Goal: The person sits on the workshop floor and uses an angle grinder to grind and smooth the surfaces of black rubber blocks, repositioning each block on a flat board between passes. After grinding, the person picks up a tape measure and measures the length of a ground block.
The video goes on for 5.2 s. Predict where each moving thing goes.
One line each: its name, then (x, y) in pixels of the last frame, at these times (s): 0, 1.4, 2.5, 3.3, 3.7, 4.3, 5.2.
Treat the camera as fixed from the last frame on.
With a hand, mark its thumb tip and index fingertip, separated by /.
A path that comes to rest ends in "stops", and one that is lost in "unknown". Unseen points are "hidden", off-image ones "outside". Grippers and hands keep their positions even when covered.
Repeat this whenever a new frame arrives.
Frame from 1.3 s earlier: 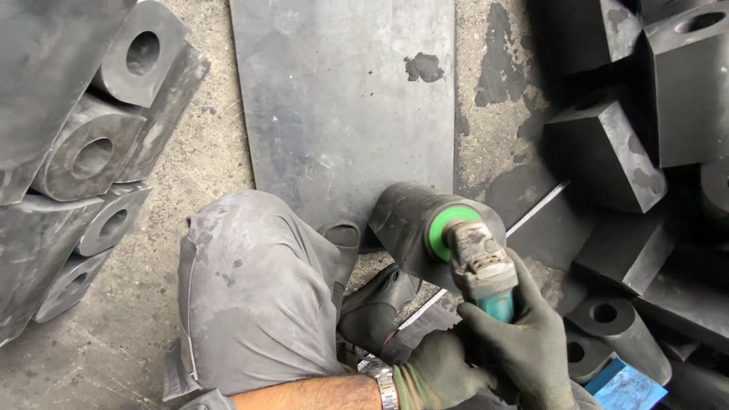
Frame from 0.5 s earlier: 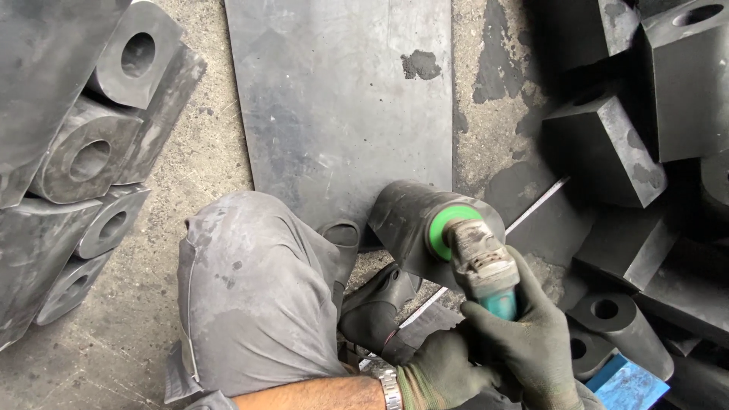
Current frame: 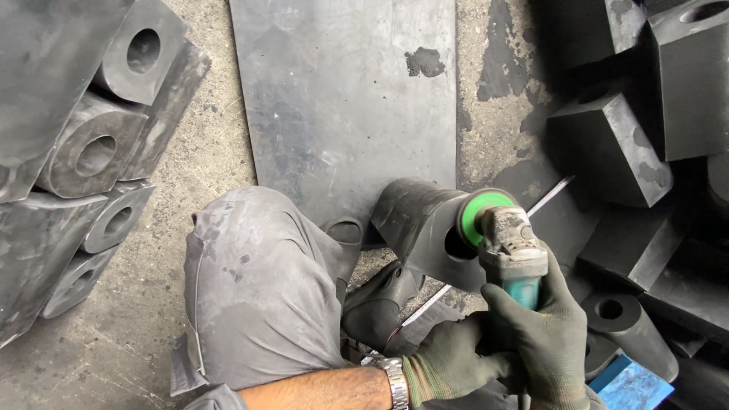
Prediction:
teal angle grinder with green disc: (515, 264) (525, 284) (491, 276) (493, 291) (479, 303) (495, 275) (611, 388)
black D-shaped rubber block with hole: (431, 225) (431, 225) (431, 225) (431, 225) (431, 225) (431, 225) (469, 253)
left hand: (516, 369)/(502, 341) (516, 388)/(495, 346) (497, 375)/(488, 344) unknown
right hand: (487, 290)/(523, 243) (502, 308)/(528, 268) (470, 311)/(512, 245) (474, 321)/(512, 254) (471, 331)/(502, 263) (480, 310)/(520, 242) (618, 396)/(616, 361)

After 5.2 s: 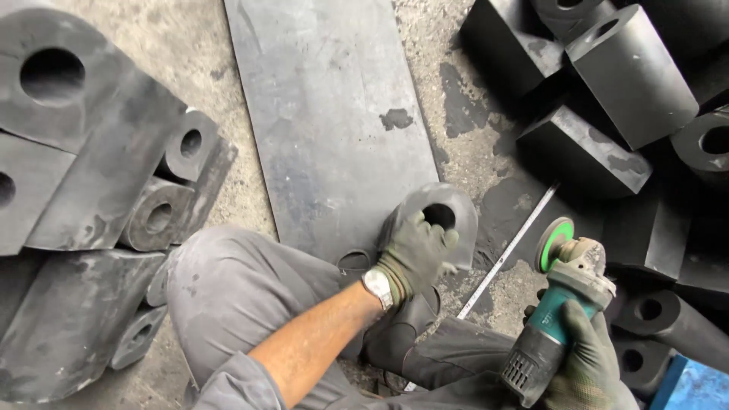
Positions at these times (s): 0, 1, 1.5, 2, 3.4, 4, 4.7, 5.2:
teal angle grinder with green disc: (569, 302) hidden hidden (402, 260) (496, 234) (489, 232) (494, 235) (477, 239)
black D-shaped rubber block with hole: (431, 230) (372, 202) (391, 186) (415, 179) (408, 188) (400, 193) (374, 188) (359, 174)
left hand: (454, 257)/(443, 234) (326, 183)/(328, 178) (339, 181)/(337, 181) (356, 187)/(351, 193) (353, 191)/(350, 195) (348, 193)/(346, 199) (306, 187)/(323, 185) (310, 197)/(330, 202)

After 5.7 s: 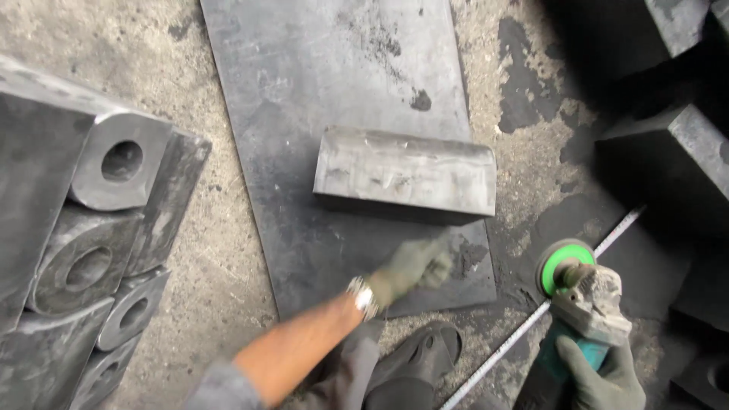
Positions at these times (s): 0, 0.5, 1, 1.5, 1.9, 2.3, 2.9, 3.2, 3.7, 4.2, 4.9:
teal angle grinder with green disc: (587, 326) (497, 317) (385, 338) (373, 331) (467, 302) (489, 301) (556, 300) (597, 349) outside outside outside
black D-shaped rubber block with hole: (406, 175) (409, 186) (415, 194) (413, 194) (414, 198) (412, 199) (409, 202) (400, 209) (473, 256) (451, 310) (464, 326)
left hand: (439, 239)/(446, 260) (343, 166)/(327, 167) (342, 214)/(339, 195) (343, 216)/(340, 200) (345, 217)/(339, 200) (345, 216)/(344, 197) (345, 217)/(343, 201) (349, 226)/(347, 216) (464, 325)/(506, 269) (433, 347)/(474, 330) outside
right hand: (562, 337)/(595, 303) (474, 339)/(507, 295) (372, 368)/(406, 298) (358, 357)/(392, 288) (443, 326)/(475, 277) (469, 317)/(504, 277) (540, 305)/(560, 282) (580, 352)/(602, 326) outside outside outside

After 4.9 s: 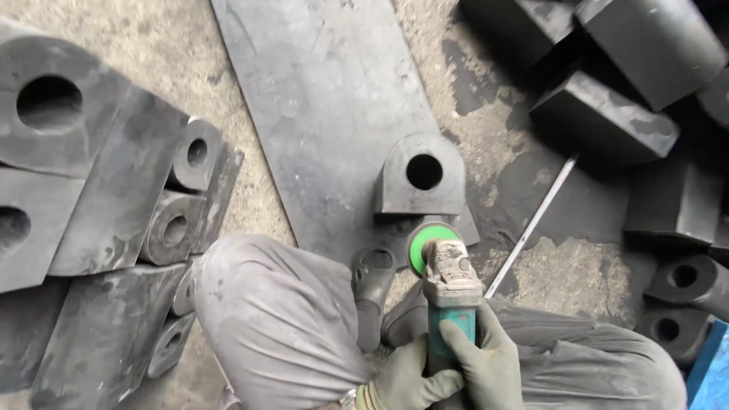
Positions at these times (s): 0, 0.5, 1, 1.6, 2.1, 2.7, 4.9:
teal angle grinder with green disc: (452, 298) (406, 289) (444, 286) (456, 285) (433, 289) (444, 286) (455, 265)
right hand: (449, 326)/(464, 293) (401, 312)/(405, 285) (435, 312)/(436, 291) (445, 313)/(445, 293) (429, 313)/(428, 294) (434, 309)/(432, 291) (446, 289)/(449, 270)

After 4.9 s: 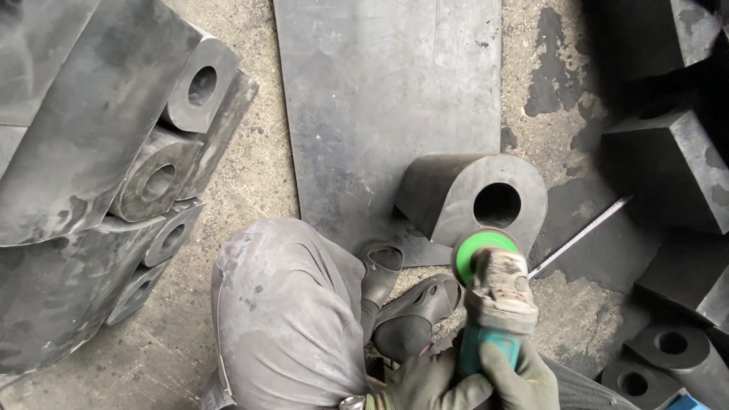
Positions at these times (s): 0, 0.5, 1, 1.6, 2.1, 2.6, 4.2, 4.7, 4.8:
teal angle grinder with green disc: (499, 319) (495, 315) (476, 300) (504, 329) (515, 327) (513, 327) (488, 337) (492, 349) (511, 346)
right hand: (484, 348)/(486, 317) (481, 346)/(488, 318) (464, 334)/(470, 303) (489, 360)/(524, 319) (495, 352)/(520, 315) (497, 352)/(519, 319) (466, 366)/(501, 318) (467, 376)/(498, 329) (483, 373)/(512, 335)

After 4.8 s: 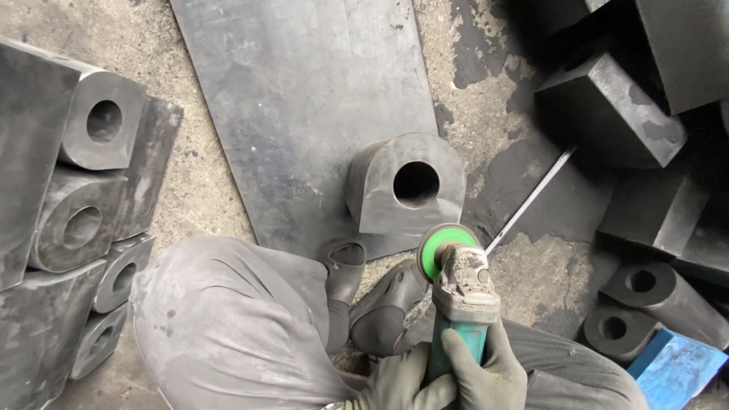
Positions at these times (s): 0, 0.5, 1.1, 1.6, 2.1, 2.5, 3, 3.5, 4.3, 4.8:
teal angle grinder with green disc: (466, 309) (515, 323) (572, 373) (465, 373) (460, 332) (481, 314) (474, 311) (454, 332) (473, 336) (447, 350)
black D-shaped rubber block with hole: (407, 187) (407, 187) (415, 193) (415, 224) (414, 226) (413, 222) stops
right hand: (441, 340)/(468, 298) (495, 347)/(509, 320) (543, 390)/(574, 352) (438, 394)/(489, 343) (428, 345)/(479, 303) (443, 331)/(484, 291) (442, 328)/(492, 289) (433, 349)/(477, 302) (446, 352)/(489, 308) (432, 368)/(476, 312)

